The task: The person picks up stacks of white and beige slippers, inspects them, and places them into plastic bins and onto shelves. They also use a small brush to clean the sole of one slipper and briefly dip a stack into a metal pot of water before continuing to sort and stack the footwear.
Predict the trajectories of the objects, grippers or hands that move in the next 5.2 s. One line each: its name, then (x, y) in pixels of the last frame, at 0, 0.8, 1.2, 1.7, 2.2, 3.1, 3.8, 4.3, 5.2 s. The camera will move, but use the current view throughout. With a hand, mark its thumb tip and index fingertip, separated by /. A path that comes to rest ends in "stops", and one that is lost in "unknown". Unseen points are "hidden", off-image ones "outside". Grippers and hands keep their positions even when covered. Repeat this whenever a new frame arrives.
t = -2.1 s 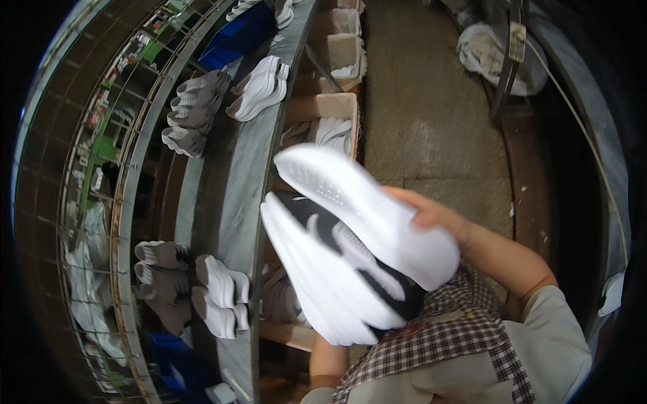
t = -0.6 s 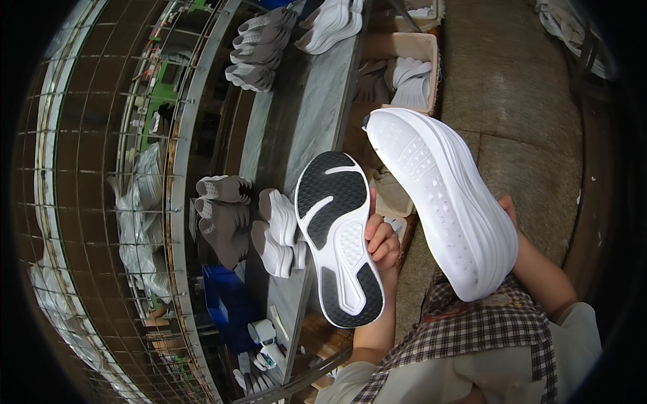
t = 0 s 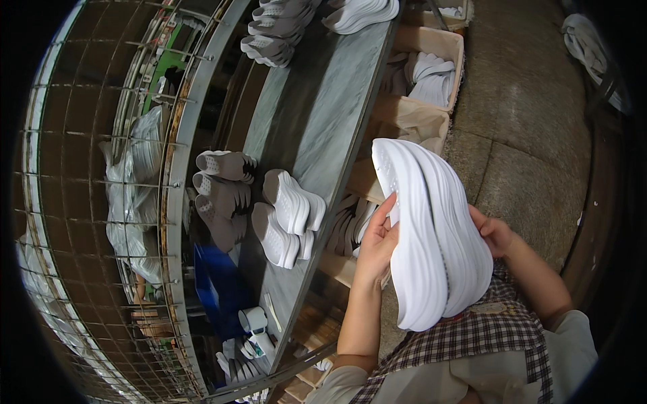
stack of white soles with black tread: (440, 234) (425, 218) (463, 237) (477, 292) (372, 269) (378, 232) (374, 237) stops
single white shoe sole: (409, 242) (292, 216) (293, 202) stops
stack of white soles with black tread: (220, 224) (220, 224) (220, 224) (220, 224) (220, 224) (220, 224) (220, 224) (221, 222) (272, 314)
left hand: (406, 222)/(391, 193) (339, 267)/(306, 262) (435, 285)/(395, 226) (427, 289)/(438, 269) (352, 307)/(344, 297) (369, 246)/(357, 239) (255, 289)/(255, 275) (223, 239)/(236, 234) (298, 348)/(305, 338)
right hand: (480, 226)/(453, 202) (447, 195)/(431, 190) (477, 199)/(460, 210) (480, 264)/(480, 279) (427, 229)/(429, 230) (468, 294)/(469, 296) (479, 265)/(485, 266) (254, 320)/(253, 329) (324, 305)/(334, 299)

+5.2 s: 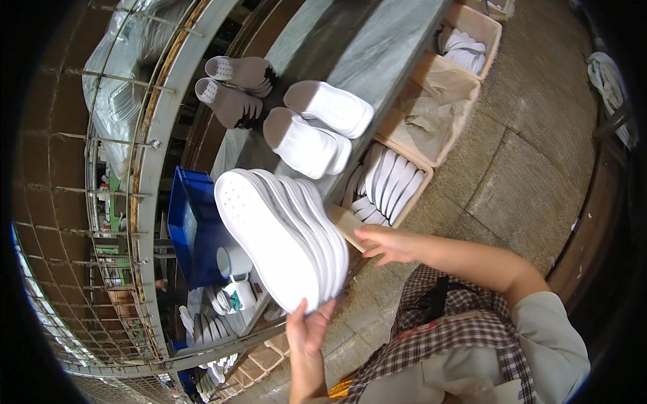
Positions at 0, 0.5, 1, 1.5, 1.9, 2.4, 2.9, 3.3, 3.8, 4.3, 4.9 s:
stack of white soles with black tread: (283, 237) (388, 300) (472, 273) (487, 274) (488, 274) (488, 276) (513, 243) (520, 214) (520, 272) (545, 270) (545, 267)
left hand: (302, 297)/(308, 286) (372, 314)/(342, 282) (441, 255)/(435, 245) (459, 248)/(464, 252) (459, 248)/(467, 251) (460, 249)/(468, 252) (454, 239)/(447, 212) (450, 224)/(445, 193) (454, 234)/(453, 201) (459, 253)/(472, 220) (466, 248)/(494, 220)
right hand: (352, 234)/(354, 235) (421, 271)/(399, 269) (499, 264)/(473, 273) (515, 261)/(489, 269) (519, 261)/(490, 269) (519, 261)/(492, 269) (532, 273)/(526, 227) (528, 281)/(546, 211) (554, 256)/(548, 237) (574, 262)/(550, 217) (557, 271)/(534, 224)

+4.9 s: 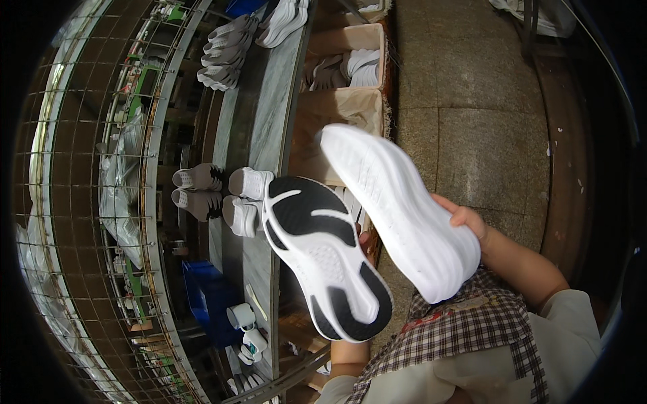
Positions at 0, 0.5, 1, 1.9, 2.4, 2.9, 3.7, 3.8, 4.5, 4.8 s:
stack of white soles with black tread: (379, 232) (381, 230) (375, 241) (328, 233) (339, 288) (347, 388) outside outside outside outside
single white shoe sole: (240, 216) (240, 216) (240, 216) (230, 246) (323, 302) (344, 396) outside outside outside outside
left hand: (334, 244)/(351, 214) (325, 248)/(341, 219) (337, 239)/(330, 217) (269, 298)/(241, 287) (366, 365)/(342, 358) outside outside outside outside outside
right hand: (450, 223)/(412, 195) (452, 221)/(412, 202) (415, 233)/(398, 209) (329, 222)/(331, 206) (351, 269)/(349, 254) (353, 360)/(348, 347) outside outside outside outside

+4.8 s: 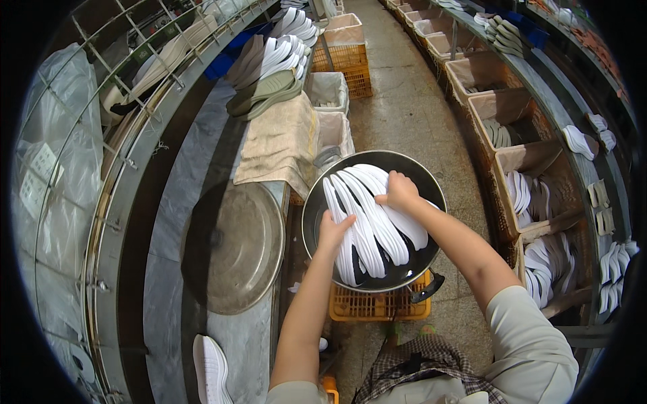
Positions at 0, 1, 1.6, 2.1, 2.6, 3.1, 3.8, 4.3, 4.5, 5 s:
stack of white soles with black tread: (372, 220) (376, 225) (372, 200) (456, 190) (536, 344) outside hidden outside outside outside
single white shoe sole: (339, 230) (342, 234) (330, 210) (425, 179) (552, 340) hidden hidden hidden hidden hidden
left hand: (354, 217)/(342, 209) (353, 222)/(343, 216) (347, 202)/(333, 189) (442, 151)/(425, 134) (573, 315)/(579, 293) outside unknown
right hand: (378, 203)/(393, 182) (376, 208)/(391, 189) (376, 181)/(393, 160) (466, 159)/(465, 157) (554, 333)/(541, 325) unknown

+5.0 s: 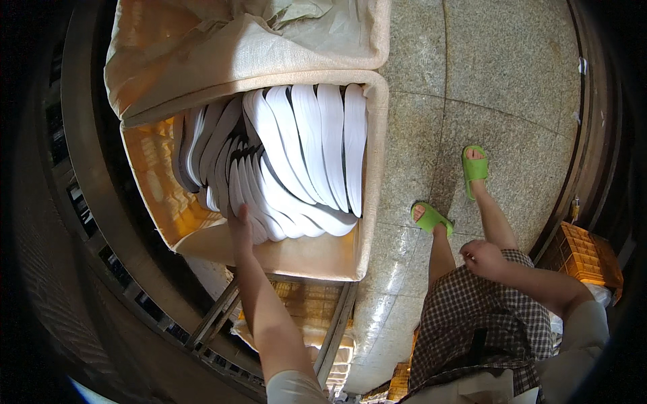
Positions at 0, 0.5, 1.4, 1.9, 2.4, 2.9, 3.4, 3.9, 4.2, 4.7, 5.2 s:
stack of white soles with black tread: (278, 202) (265, 260) stops
left hand: (244, 203)/(231, 197) (319, 257)/(302, 241) (46, 200)/(58, 188) unknown
right hand: (467, 261)/(464, 255) (512, 233)/(511, 226) (594, 152)/(588, 142) unknown

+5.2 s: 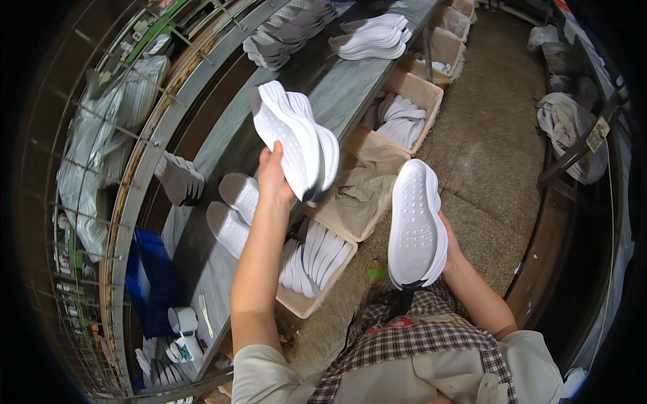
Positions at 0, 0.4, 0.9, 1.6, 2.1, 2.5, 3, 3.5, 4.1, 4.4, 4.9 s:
stack of white soles with black tread: (417, 224) (430, 221) (419, 236) (427, 250) (423, 253) (426, 244) (424, 215) (431, 210) (447, 210) (454, 206) (432, 236)
white sole with black toe tip: (323, 151) (326, 146) (310, 136) stops
left hand: (278, 142)/(280, 138) (300, 131)/(307, 132) (397, 225)/(405, 223) (407, 241)/(417, 242) (403, 241)/(413, 243) (409, 234)/(407, 227) (404, 225)/(405, 204) unknown
right hand: (437, 210)/(412, 213) (452, 210)/(426, 211) (446, 224)/(413, 231) (455, 240)/(425, 252) (452, 241)/(421, 253) (455, 236)/(429, 238) (455, 258)/(457, 210) (455, 266)/(462, 205) (458, 257)/(453, 207) (457, 255)/(455, 205) (483, 248)/(472, 219)

